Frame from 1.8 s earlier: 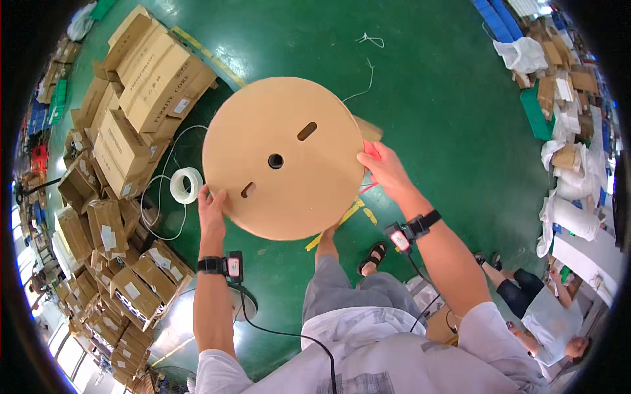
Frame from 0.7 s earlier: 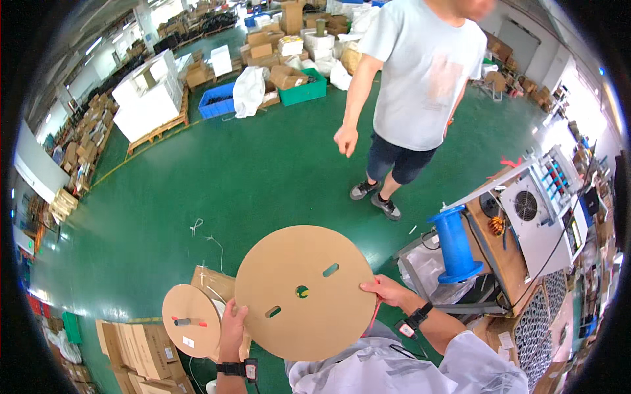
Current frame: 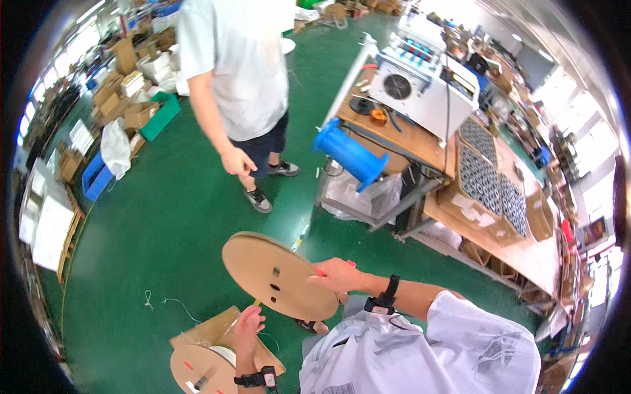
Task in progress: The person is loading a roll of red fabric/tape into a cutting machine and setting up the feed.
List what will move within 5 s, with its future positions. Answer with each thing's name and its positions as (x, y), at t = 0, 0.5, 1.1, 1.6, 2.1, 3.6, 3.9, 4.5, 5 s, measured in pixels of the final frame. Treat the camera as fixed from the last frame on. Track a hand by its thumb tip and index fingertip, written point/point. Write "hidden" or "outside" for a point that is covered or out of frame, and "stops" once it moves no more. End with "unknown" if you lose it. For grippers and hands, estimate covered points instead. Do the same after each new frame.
empty cardboard reel: (277, 278) (302, 279) (345, 252) (326, 269) (349, 259) (449, 267) (508, 291) (544, 306) (559, 320)
red tape strip: (350, 265) (366, 259) (456, 198) (512, 106) (423, 221) (477, 293) (497, 341) (508, 356) (505, 374)
left hand: (254, 314)/(254, 308) (295, 292)/(297, 290) (328, 255)/(334, 256) (309, 269)/(320, 270) (349, 266)/(345, 258) (448, 268)/(442, 272) (513, 285)/(508, 283) (548, 306)/(544, 306) (561, 320)/(558, 320)
right hand: (311, 280)/(312, 274) (338, 289)/(330, 280) (456, 173)/(448, 173) (524, 107)/(516, 100) (429, 222)/(414, 223) (479, 294)/(472, 297) (513, 332)/(508, 331) (509, 367)/(508, 366) (507, 376)/(506, 376)

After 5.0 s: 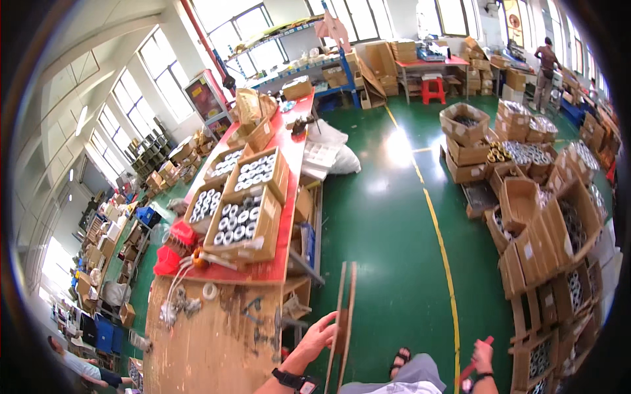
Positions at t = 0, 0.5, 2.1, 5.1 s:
empty cardboard reel: (342, 327) (350, 168) (333, 68) (324, 76)
red tape strip: (475, 361) (414, 183) (348, 63) (332, 73)
left hand: (340, 323)/(342, 313) (347, 163)/(349, 165) (334, 70)/(328, 73) unknown
right hand: (479, 342)/(478, 348) (432, 176)/(431, 183) (344, 63)/(343, 65) (331, 73)/(330, 74)

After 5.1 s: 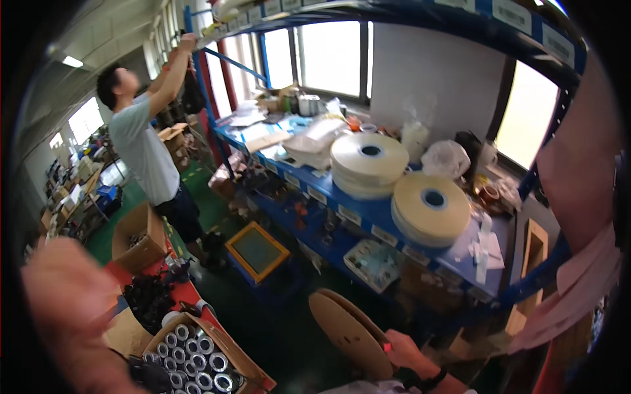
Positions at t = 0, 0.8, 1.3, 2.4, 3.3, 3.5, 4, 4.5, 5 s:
empty cardboard reel: (352, 335) (251, 259) hidden hidden hidden hidden hidden hidden (229, 287)
red tape strip: (387, 348) hidden hidden hidden hidden hidden hidden (246, 238) (276, 260)
right hand: (385, 345)/(382, 340) (330, 281)/(327, 281) (271, 269)/(262, 267) (259, 268)/(254, 267) (249, 252)/(245, 252) (252, 252)/(249, 253) (240, 245)/(239, 248) (247, 252)/(244, 247) (275, 279)/(270, 278)

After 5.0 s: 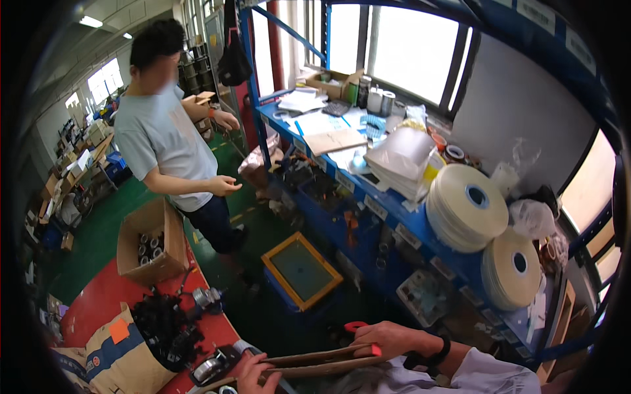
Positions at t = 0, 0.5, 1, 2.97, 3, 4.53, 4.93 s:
empty cardboard reel: (296, 364) outside outside hidden hidden hidden hidden
red tape strip: (361, 333) (413, 375) outside outside outside hidden hidden
left hand: (276, 374)/(270, 368) outside outside unknown
right hand: (362, 359)/(353, 355) (425, 375)/(415, 374) outside unknown

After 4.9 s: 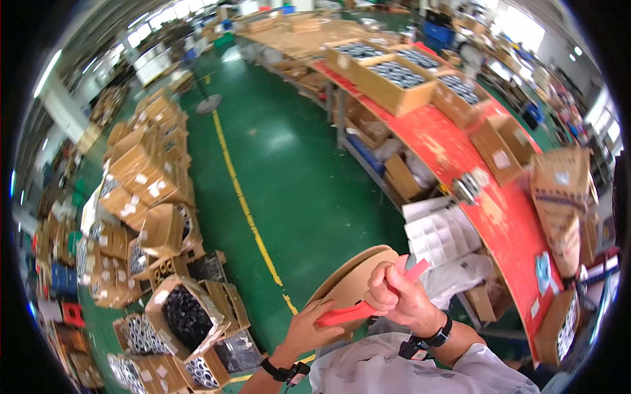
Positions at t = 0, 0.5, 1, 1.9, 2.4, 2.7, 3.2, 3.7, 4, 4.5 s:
empty cardboard reel: (347, 293) (272, 253) (223, 177) (213, 99) (224, 74) (240, 64) (245, 50) (241, 45) (230, 47) (213, 60)
red tape strip: (363, 308) (280, 223) (227, 173) (211, 82) (219, 57) (229, 48) (234, 38) (246, 37) (236, 38) (228, 37)
left hand: (344, 328)/(337, 303) (246, 260)/(248, 251) (201, 176)/(201, 169) (199, 91)/(197, 89) (212, 65)/(212, 64) (224, 54)/(227, 53) (229, 40)/(231, 41) (224, 39)/(225, 40) (217, 43)/(217, 45) (201, 55)/(201, 57)
right hand: (397, 265)/(378, 283) (294, 172)/(278, 182) (245, 168)/(247, 170) (220, 74)/(222, 76) (222, 49)/(224, 48) (234, 42)/(232, 42) (238, 35)/(238, 36) (250, 34)/(249, 36) (239, 34)/(239, 36) (230, 34)/(231, 35)

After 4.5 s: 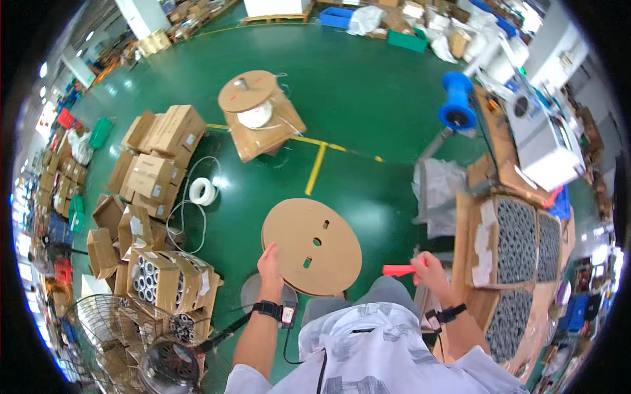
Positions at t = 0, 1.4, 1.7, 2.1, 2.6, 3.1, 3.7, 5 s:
empty cardboard reel: (313, 245) (179, 154) (164, 133) (169, 125) stops
red tape strip: (399, 270) (280, 118) (281, 107) (293, 114) (284, 116) (278, 112) (282, 98) hidden
cardboard reel of red tape: (246, 91) (246, 91) (246, 91) (246, 91) (245, 100) (245, 100) (243, 84) (211, 67)
left hand: (274, 248)/(275, 242) (153, 167)/(157, 167) (151, 151)/(155, 152) (199, 120)/(202, 125) (211, 113)/(209, 115) (212, 104)/(212, 109) (216, 96)/(218, 104) (204, 107)/(219, 109)
right hand: (413, 260)/(415, 265) (283, 107)/(282, 110) (275, 106)/(277, 111) (286, 106)/(290, 113) (275, 109)/(274, 113) (269, 105)/(266, 110) (272, 96)/(270, 101) (217, 50)/(215, 47)

